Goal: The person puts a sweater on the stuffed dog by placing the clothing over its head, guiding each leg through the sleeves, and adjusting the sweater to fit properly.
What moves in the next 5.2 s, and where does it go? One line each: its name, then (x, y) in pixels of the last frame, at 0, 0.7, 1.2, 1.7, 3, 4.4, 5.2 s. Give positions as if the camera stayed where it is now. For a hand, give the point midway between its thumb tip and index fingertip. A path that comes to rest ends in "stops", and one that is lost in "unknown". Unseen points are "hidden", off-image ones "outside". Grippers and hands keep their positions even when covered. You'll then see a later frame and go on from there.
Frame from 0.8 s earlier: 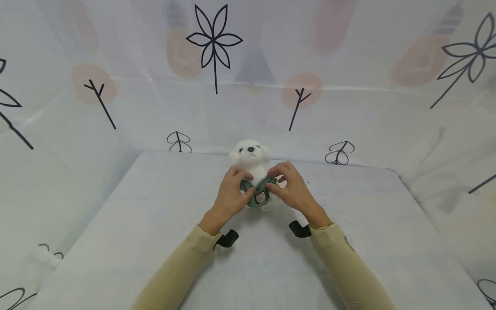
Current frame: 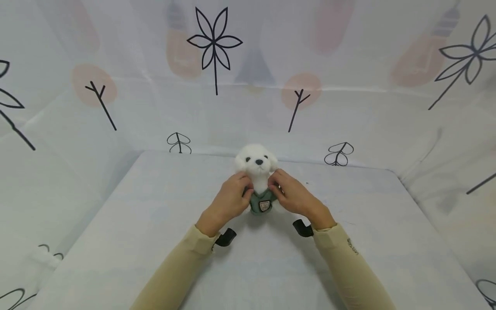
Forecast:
white stuffed dog: (259, 177) (259, 178) (254, 177) (251, 177) (250, 185) (256, 193) (253, 193)
small green sweater: (261, 201) (262, 195) (256, 194) (251, 193) (247, 193) (256, 191) (253, 201)
left hand: (259, 191) (259, 181) (257, 181) (255, 182) (249, 187) (252, 181) (256, 213)
right hand: (277, 187) (277, 181) (269, 183) (264, 182) (258, 186) (274, 181) (269, 212)

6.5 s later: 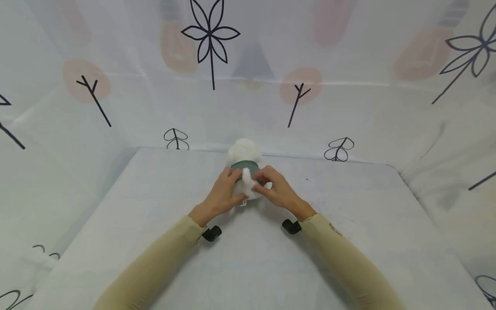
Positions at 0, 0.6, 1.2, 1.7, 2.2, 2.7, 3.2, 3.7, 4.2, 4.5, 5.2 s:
white stuffed dog: (246, 170) (246, 171) (247, 173) (250, 179) (250, 179) (252, 179) (252, 182) (256, 186) (253, 185) (255, 185) (256, 182)
small green sweater: (246, 167) (246, 169) (248, 177) (250, 188) (250, 187) (251, 189) (252, 189) (258, 194) (253, 194) (258, 195) (260, 193)
left hand: (253, 187) (253, 186) (255, 196) (247, 185) (242, 175) (246, 174) (245, 174) (249, 186) (250, 191) (255, 197) (247, 179)
right hand: (259, 186) (261, 186) (266, 192) (267, 182) (269, 174) (270, 170) (272, 172) (275, 178) (266, 196) (272, 192) (270, 179)

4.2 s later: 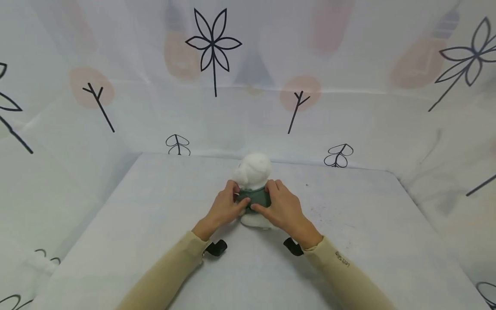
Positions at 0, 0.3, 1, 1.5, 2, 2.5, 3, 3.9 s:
white stuffed dog: (254, 189) (256, 189) (257, 187) (257, 188) (259, 190) (265, 193) (262, 192) (260, 187)
small green sweater: (254, 199) (259, 200) (261, 197) (262, 197) (264, 201) (268, 210) (267, 208) (266, 204)
left hand: (251, 196) (256, 202) (249, 183) (248, 181) (251, 183) (256, 192) (256, 185) (254, 186)
right hand: (266, 201) (273, 197) (271, 184) (270, 186) (272, 185) (276, 184) (275, 183) (273, 188)

